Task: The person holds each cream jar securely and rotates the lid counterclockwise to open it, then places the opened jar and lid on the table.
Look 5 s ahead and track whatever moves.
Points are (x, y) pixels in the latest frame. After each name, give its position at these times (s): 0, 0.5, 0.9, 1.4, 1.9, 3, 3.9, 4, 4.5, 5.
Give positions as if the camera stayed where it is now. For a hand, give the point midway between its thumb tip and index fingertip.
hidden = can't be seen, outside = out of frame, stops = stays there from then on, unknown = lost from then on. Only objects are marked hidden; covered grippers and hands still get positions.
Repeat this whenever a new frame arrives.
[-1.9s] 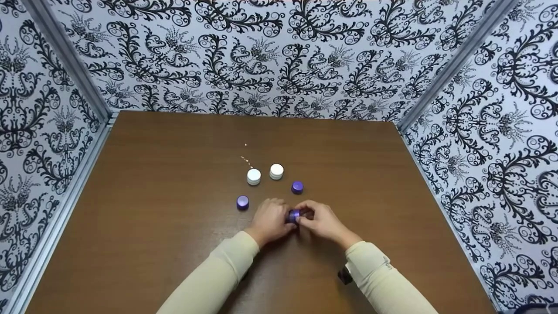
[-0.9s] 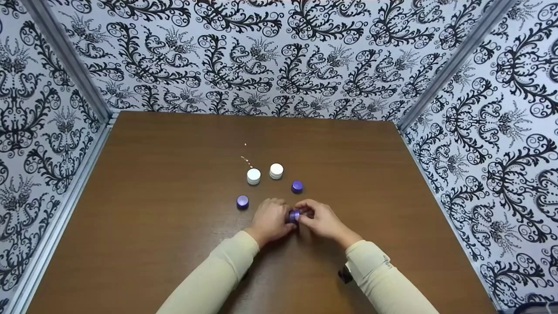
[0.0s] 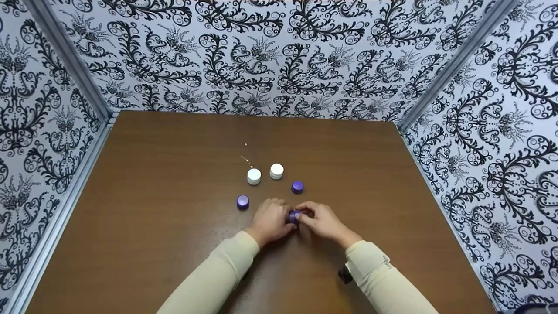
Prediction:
purple jar lid with white lining: (296, 215) (298, 215) (299, 214) (306, 214) (308, 215) (309, 216) (312, 218) stops
right hand: (297, 215) (299, 218) (299, 217) (306, 216) (308, 218) (309, 219) (312, 221) stops

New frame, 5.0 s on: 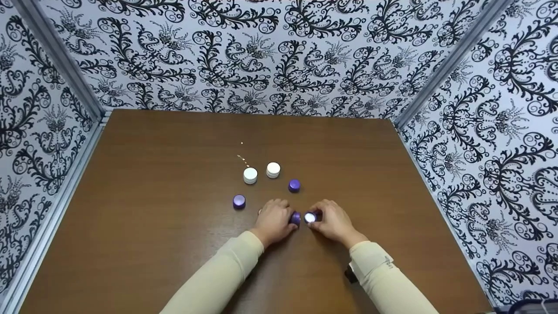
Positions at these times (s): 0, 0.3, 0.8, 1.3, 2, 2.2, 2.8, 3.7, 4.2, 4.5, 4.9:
left hand: (295, 223) (297, 223) (297, 220) (298, 220) (298, 220) (298, 220) (297, 219) (290, 194) (293, 191) stops

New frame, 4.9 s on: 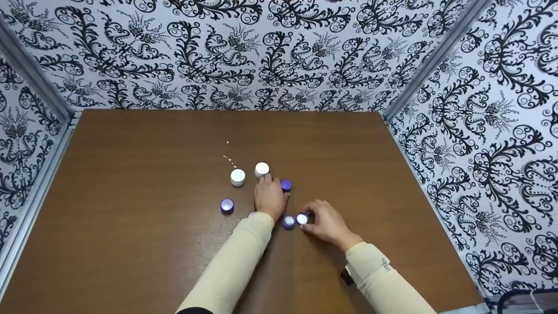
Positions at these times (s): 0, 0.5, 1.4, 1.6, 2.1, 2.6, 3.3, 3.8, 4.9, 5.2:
dark purple cream jar with violet lid: (285, 186) (286, 186) (281, 189) (280, 191) (278, 196) (280, 198) (283, 201) stops
left hand: (285, 191) (285, 191) (283, 191) (282, 194) (279, 198) (282, 201) (284, 206) stops
right hand: (303, 222) (304, 222) (303, 223) (304, 223) (304, 223) (300, 204) (289, 202) stops

